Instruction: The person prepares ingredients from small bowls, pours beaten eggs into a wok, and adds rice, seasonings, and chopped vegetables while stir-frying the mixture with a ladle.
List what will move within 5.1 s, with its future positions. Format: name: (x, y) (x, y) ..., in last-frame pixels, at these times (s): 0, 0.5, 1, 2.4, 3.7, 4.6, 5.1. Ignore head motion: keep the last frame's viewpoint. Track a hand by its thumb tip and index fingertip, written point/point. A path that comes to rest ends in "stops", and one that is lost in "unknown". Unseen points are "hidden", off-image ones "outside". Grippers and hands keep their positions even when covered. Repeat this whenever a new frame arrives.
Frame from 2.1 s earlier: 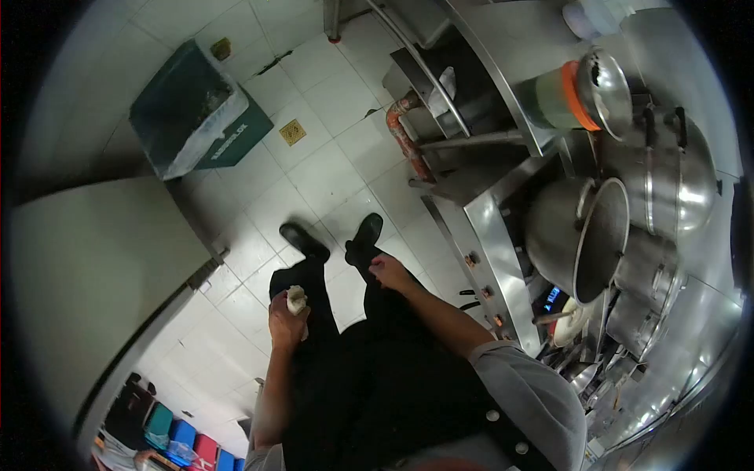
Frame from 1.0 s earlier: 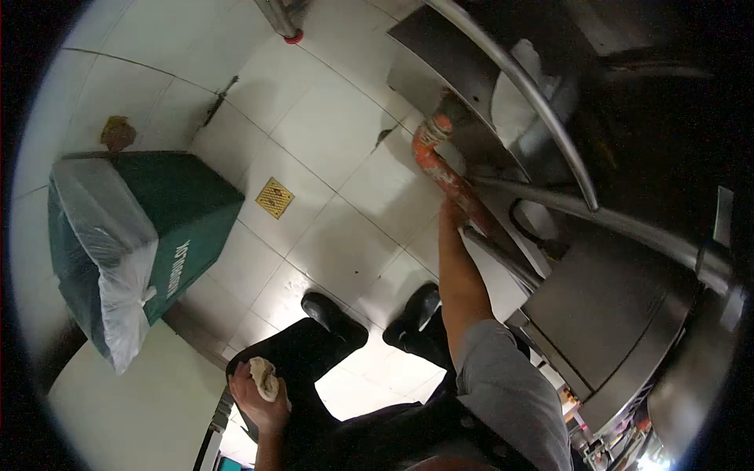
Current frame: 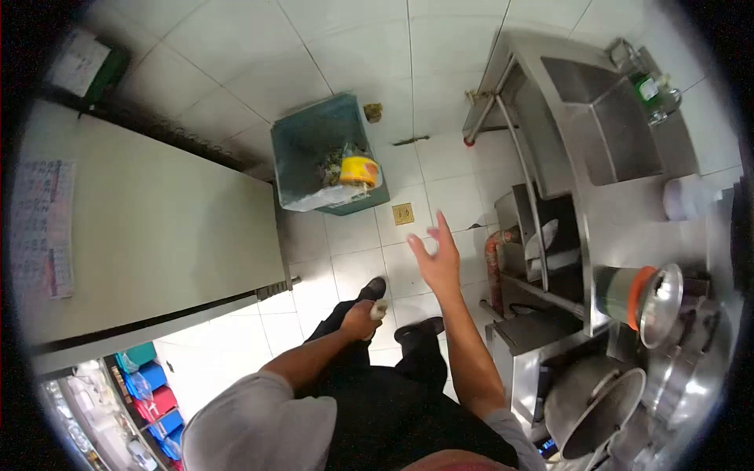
white cloth: (378, 310) (304, 290) hidden hidden outside outside outside
left hand: (381, 318)/(375, 304) (324, 288)/(330, 279) (400, 392)/(408, 381) outside outside outside outside
right hand: (411, 239)/(441, 212) (392, 460)/(391, 458) outside/(346, 464) outside outside outside outside

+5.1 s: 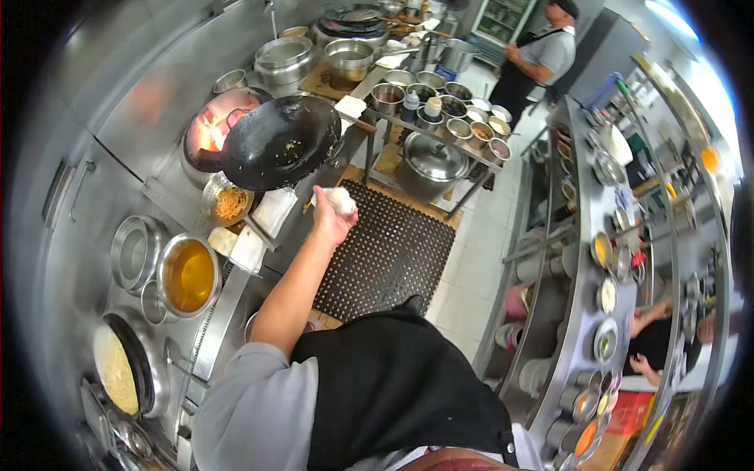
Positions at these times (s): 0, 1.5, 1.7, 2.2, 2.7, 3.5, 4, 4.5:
white cloth: (341, 201) (254, 135) (288, 147) (476, 188) (527, 200) (499, 156) (461, 133) (477, 138)
black wok: (280, 141) (236, 103) (253, 96) (283, 93) stops
steel bowl of rice: hidden hidden hidden hidden (610, 294) (520, 159) (479, 136) (490, 137)
small metal spoon: hidden hidden hidden hidden hidden (525, 118) (509, 113) (512, 118)
left hand: (315, 183)/(345, 188) (243, 126)/(248, 129) (286, 132)/(286, 136) (478, 196)/(477, 186) (528, 209)/(528, 202) (510, 161)/(505, 155) (473, 137)/(466, 134) (488, 141)/(479, 135)
right hand: (470, 382)/(471, 386) (419, 179)/(425, 185) (448, 190)/(452, 198) (529, 269)/(526, 273) (604, 301)/(599, 302) (541, 168)/(540, 171) (508, 122)/(507, 123) (514, 124)/(510, 127)

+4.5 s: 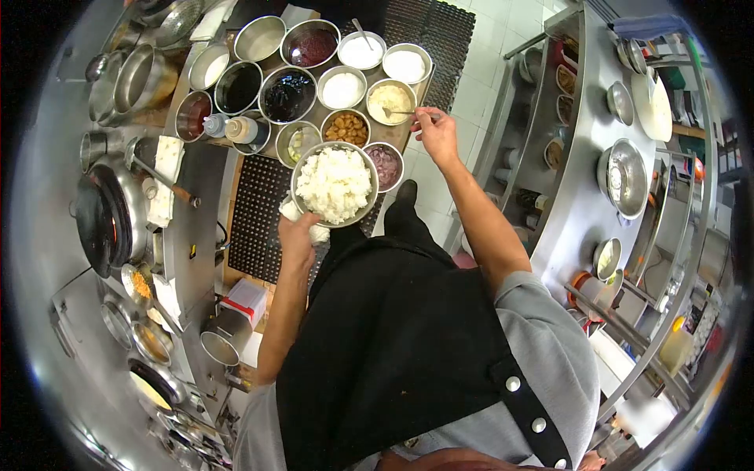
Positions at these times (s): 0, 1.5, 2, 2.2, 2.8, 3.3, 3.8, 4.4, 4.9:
white cloth: (295, 215) (298, 175) (296, 172) (301, 164) (313, 171) (278, 227) (266, 185) (300, 225) (467, 342)
steel bowl of rice: (335, 184) (320, 131) (318, 130) (320, 122) (329, 133) (297, 191) (287, 161) (347, 226) (489, 376)
small metal spoon: (401, 113) (359, 46) (370, 45) (398, 48) (391, 68) (331, 89) (368, 100) hidden hidden
left hand: (318, 213)/(309, 189) (316, 165)/(303, 146) (313, 165)/(301, 145) (317, 155)/(305, 135) (322, 158)/(313, 143) (293, 221)/(282, 200) (282, 184)/(279, 160) (316, 232)/(315, 206) (469, 353)/(479, 342)
right hand: (419, 108)/(415, 109) (381, 43)/(379, 45) (396, 41)/(392, 44) (417, 47)/(410, 47) (412, 71)/(404, 69) (352, 87)/(352, 87) (393, 98)/(388, 97) (417, 129)/(453, 110) (497, 390)/(502, 384)

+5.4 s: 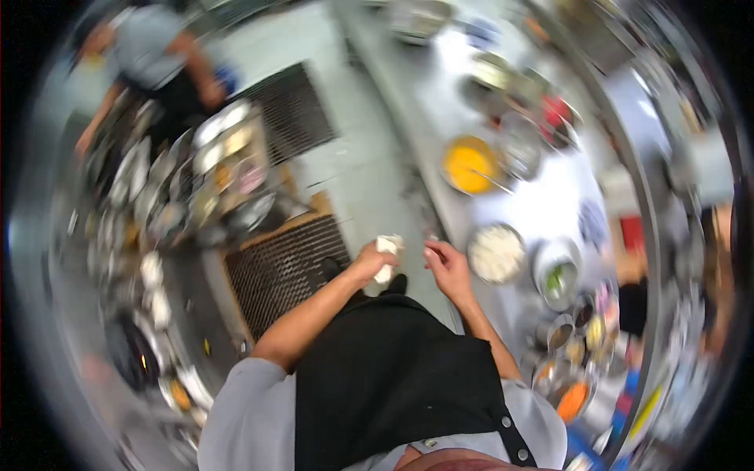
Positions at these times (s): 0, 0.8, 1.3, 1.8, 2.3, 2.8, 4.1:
white cloth: (386, 252) (142, 371) (138, 369) (146, 393) (165, 373) (174, 371) (506, 214)
black wok: (130, 351) (128, 359) (128, 354) (133, 373) (147, 366) (151, 360) hidden
long steel ladle: (147, 291) (147, 291) (147, 291) (145, 292) (123, 300) (140, 341) (564, 242)
left hand: (397, 257)/(398, 246) (137, 382)/(138, 367) (133, 369)/(134, 370) (141, 388)/(143, 389) (159, 373)/(161, 372) (164, 370)/(169, 366) (499, 215)/(505, 208)
right hand: (428, 250)/(426, 242) (174, 310)/(174, 303) (178, 296)/(180, 290) (154, 299)/(159, 295) (137, 321)/(137, 317) (149, 363)/(152, 361) (533, 312)/(530, 311)

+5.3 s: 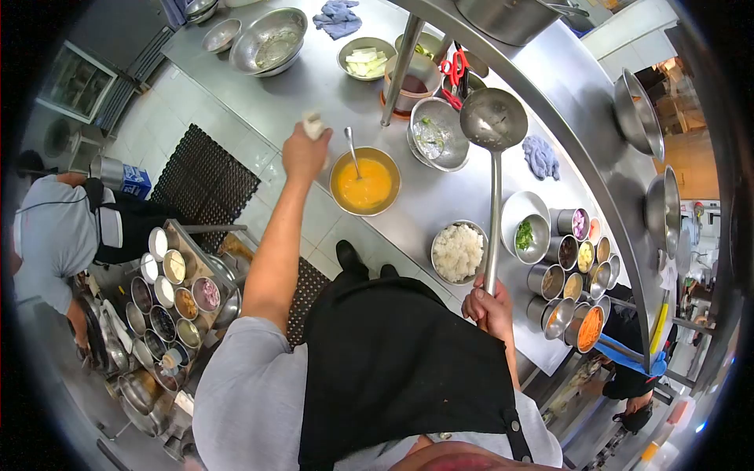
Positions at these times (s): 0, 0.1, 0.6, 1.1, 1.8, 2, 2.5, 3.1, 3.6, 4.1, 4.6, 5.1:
white cloth: (312, 124) (315, 146) (331, 169) (241, 297) outside outside outside outside outside outside (234, 378) (319, 215)
long steel ladle: (495, 194) (492, 198) (463, 213) (355, 282) outside outside outside outside (227, 467) (234, 451) stops
steel bowl of beaten eggs: (364, 181) (364, 181) (378, 182) (279, 270) outside outside outside outside outside outside (261, 375) (358, 203)
metal fork: (352, 152) (348, 156) (356, 193) (274, 295) outside outside outside outside outside outside (265, 368) (316, 211)
left hand: (340, 129)/(320, 129) (332, 140)/(315, 144) (347, 175)/(339, 168) (254, 292)/(246, 289) outside outside outside outside outside outside (247, 372)/(236, 362) (324, 198)/(315, 199)
right hand: (478, 288)/(476, 282) (477, 291)/(476, 285) (482, 304)/(475, 289) (413, 321)/(414, 314) outside outside outside outside outside (229, 462)/(216, 459) (379, 353)/(373, 340) (468, 343)/(469, 330)

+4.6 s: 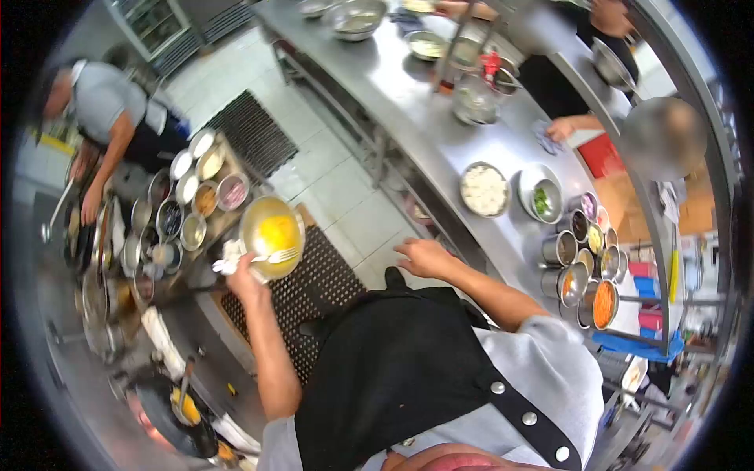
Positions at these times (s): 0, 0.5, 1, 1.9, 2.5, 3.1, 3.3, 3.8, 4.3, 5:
white cloth: (231, 258) (373, 128) (325, 307) (203, 419) (185, 442) (179, 442) (179, 440) (223, 448) (231, 470) (219, 449)
black wok: (177, 416) (177, 416) (177, 416) (176, 424) (155, 438) stops
long steel ladle: (185, 383) (185, 383) (177, 388) (164, 396) (156, 413) (152, 418) (156, 423) (148, 415) (158, 421) (148, 417)
steel bowl of beaten eggs: (272, 237) (414, 111) (410, 83) hidden hidden hidden hidden hidden hidden hidden
metal fork: (271, 257) (372, 120) hidden hidden hidden hidden hidden hidden hidden hidden
left hand: (250, 251)/(241, 243) (383, 112)/(373, 116) (328, 300)/(325, 296) (195, 422)/(196, 420) (179, 442)/(180, 440) (174, 442)/(174, 438) (174, 441)/(174, 438) (217, 445)/(216, 443) (225, 466)/(227, 466) (217, 447)/(218, 446)
right hand: (401, 261)/(397, 247) (489, 279)/(489, 270) (411, 232)/(407, 222) (174, 401)/(168, 400) (155, 409)/(154, 409) (161, 421)/(153, 419) (157, 422)/(154, 420) (157, 420)/(150, 419) (163, 424)/(160, 422) (149, 412)/(143, 416)

